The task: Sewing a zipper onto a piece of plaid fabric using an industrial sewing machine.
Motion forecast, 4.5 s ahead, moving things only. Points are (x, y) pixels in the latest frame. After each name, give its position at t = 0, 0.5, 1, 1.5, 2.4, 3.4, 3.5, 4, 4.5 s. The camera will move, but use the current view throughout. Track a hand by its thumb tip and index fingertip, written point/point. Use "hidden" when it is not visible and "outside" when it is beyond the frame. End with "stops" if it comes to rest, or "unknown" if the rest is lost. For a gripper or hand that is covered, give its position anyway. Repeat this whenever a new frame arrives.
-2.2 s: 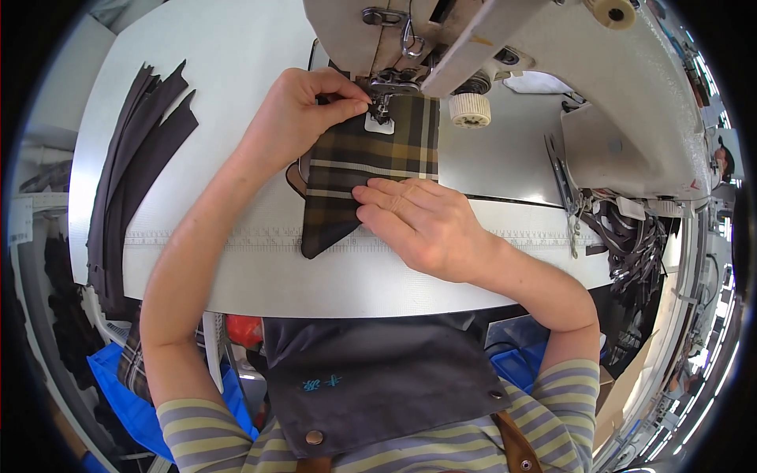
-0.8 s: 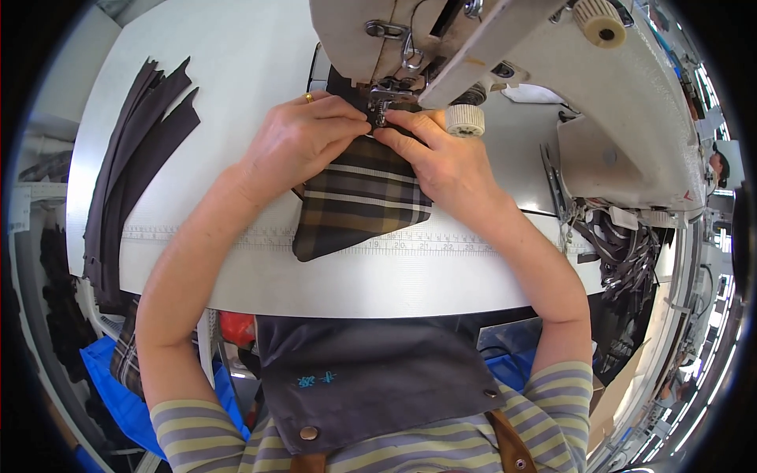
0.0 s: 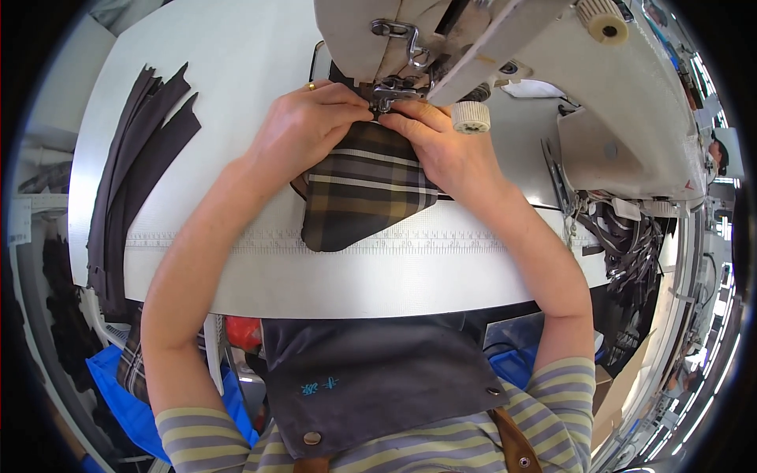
plaid fabric panel with zipper: (370, 166) (369, 163) (369, 159) (365, 150) (219, 200) (400, 228) (406, 224) (362, 201) (369, 201)
left hand: (344, 121)/(364, 116) (342, 117)/(364, 110) (339, 113)/(361, 107) (317, 33)/(328, 25) (159, 269)/(179, 249) (366, 166)/(393, 127) (368, 156)/(397, 128) (332, 124)/(349, 97) (356, 153)/(362, 124)
right hand: (413, 139)/(383, 119) (412, 134)/(385, 116) (413, 131)/(385, 113) (412, 133)/(390, 117) (370, 188)/(355, 149) (423, 213)/(402, 200) (432, 213)/(418, 199) (396, 184)/(392, 169) (404, 162)/(392, 145)

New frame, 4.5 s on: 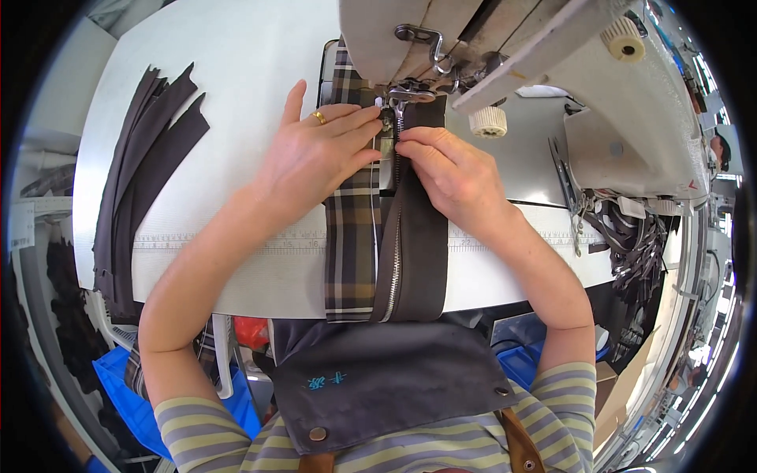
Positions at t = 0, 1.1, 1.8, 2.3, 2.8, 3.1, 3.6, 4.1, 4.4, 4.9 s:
plaid fabric panel with zipper: (381, 201) (382, 205) (385, 206) (385, 210) (385, 209) (385, 209) (387, 204) (390, 198) (383, 214) (380, 218)
dark fabric strip: hidden hidden hidden hidden hidden hidden (122, 170) (130, 165) (131, 144) (268, 278)
left hand: (366, 153)/(372, 124) (372, 164)/(378, 134) (370, 173)/(369, 144) (359, 180)/(371, 158) (360, 158)/(375, 128) (365, 152)/(378, 131) (137, 96)/(134, 105) (146, 100)/(144, 95) (135, 92)/(132, 89) (259, 327)/(278, 296)
right hand: (415, 162)/(403, 145) (414, 172)/(405, 153) (404, 170)/(402, 152) (388, 185)/(386, 149) (389, 186)/(385, 149) (396, 184)/(393, 150) unknown

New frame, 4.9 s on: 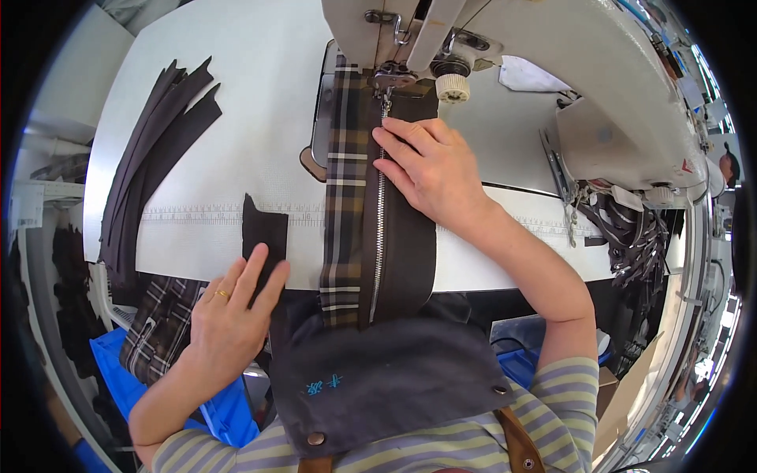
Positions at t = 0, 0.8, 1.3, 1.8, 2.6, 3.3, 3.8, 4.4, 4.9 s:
dark fabric strip: (265, 254) (334, 207) (338, 200) (338, 201) (336, 202) (342, 205) (342, 205) (339, 204) (332, 202)
left hand: (253, 303)/(273, 271) (328, 146)/(370, 120) (344, 140)/(369, 119) (338, 144)/(375, 114) (344, 142)/(372, 120) (345, 146)/(378, 122) (340, 147)/(378, 121) (330, 141)/(379, 118) (331, 139)/(376, 117)
right hand: (380, 165)/(380, 135) (386, 164)/(386, 138) (388, 166)/(395, 132) (384, 168)/(397, 128) (384, 172)/(396, 132) (385, 171)/(400, 130) (386, 173)/(401, 111) (558, 183)/(589, 132) (707, 201)/(701, 189)

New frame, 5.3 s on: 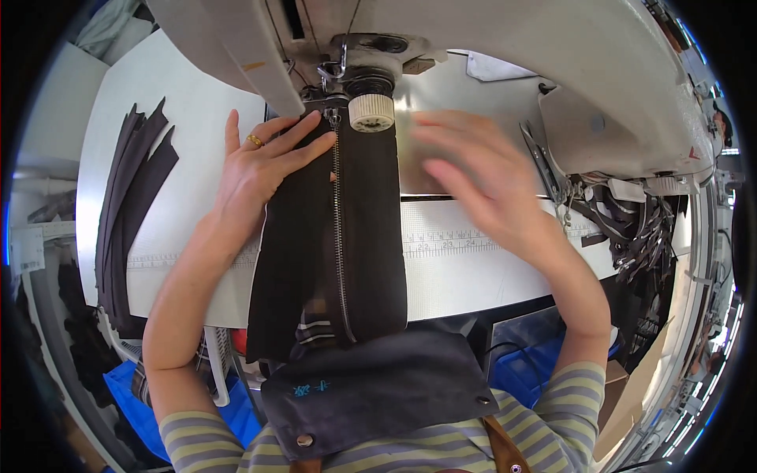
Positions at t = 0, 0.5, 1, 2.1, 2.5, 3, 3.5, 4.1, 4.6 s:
plaid fabric panel with zipper: (341, 215) (348, 219) (347, 218) (350, 220) (353, 221) stops
dark fabric strip: (293, 231) (299, 234) (299, 232) (301, 233) (305, 235) stops
left hand: (296, 166)/(328, 135) (292, 166)/(334, 134) (296, 165)/(332, 134) (287, 162)/(333, 132) (294, 161)/(334, 132) (299, 162)/(337, 133) (296, 173)/(339, 146) stops
right hand: (447, 170)/(434, 134) (717, 167)/(712, 161) (712, 159)/(704, 152) (366, 114)/(378, 110) (381, 98)/(378, 108) (365, 97)/(370, 108) (352, 126)/(354, 109) (350, 123)/(358, 111) (359, 125)/(364, 108)

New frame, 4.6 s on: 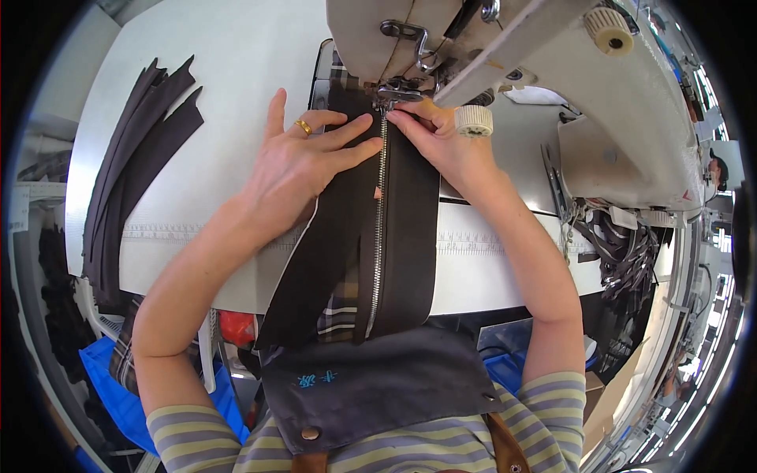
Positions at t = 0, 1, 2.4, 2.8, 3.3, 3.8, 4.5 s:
plaid fabric panel with zipper: (382, 213) (381, 213) (378, 236) (380, 220) (378, 216) stops
dark fabric strip: (335, 221) (325, 219) (323, 259) (346, 231) (344, 221) (343, 215) (346, 209)
left hand: (326, 159)/(373, 140) (357, 177)/(374, 141) (307, 266)/(338, 236) (331, 285)/(351, 265) (326, 284)/(349, 269) (348, 153)/(356, 124) (363, 166)/(368, 132)
right hand: (395, 121)/(401, 106) (422, 156)/(409, 126) (381, 320)/(369, 291) (381, 322)/(370, 291) (381, 322)/(369, 291) (381, 324)/(366, 291) (383, 311)/(369, 277)

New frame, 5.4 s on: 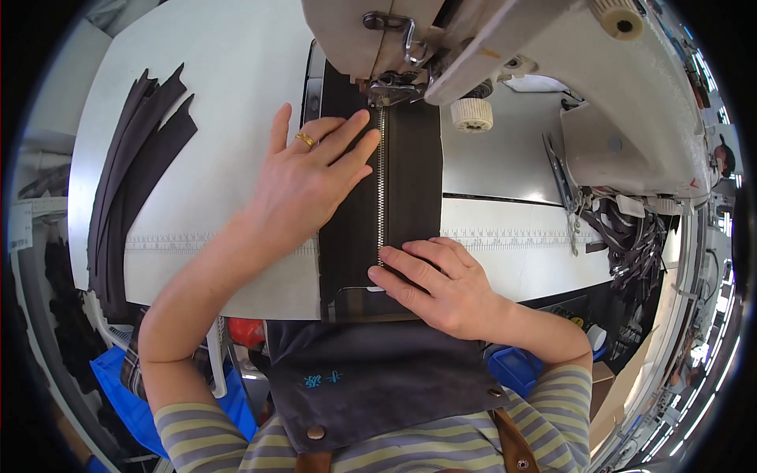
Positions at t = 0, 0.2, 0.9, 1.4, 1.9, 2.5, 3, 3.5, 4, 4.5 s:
plaid fabric panel with zipper: (384, 201) (384, 199) (379, 212) (382, 180) (377, 181) (369, 178) (369, 176) (363, 152) (380, 151) (370, 180)
dark fabric strip: (350, 199) (350, 176) (348, 113) (342, 94) (344, 82) (346, 81) (345, 76) (343, 73) (331, 66) (339, 75)
left hand: (363, 177)/(368, 132) (364, 185)/(370, 133) (353, 170)/(370, 129) (349, 151)/(359, 120) (357, 126)/(362, 109) (356, 111)/(362, 99) stops
right hand: (403, 294)/(380, 268) (407, 274)/(381, 248) (412, 189)/(379, 166) (429, 127)/(419, 120) (380, 132)/(389, 122) (369, 118)/(382, 114) (386, 143)/(388, 138) (347, 208)/(340, 179) (381, 204)/(382, 191) (342, 236)/(334, 150)

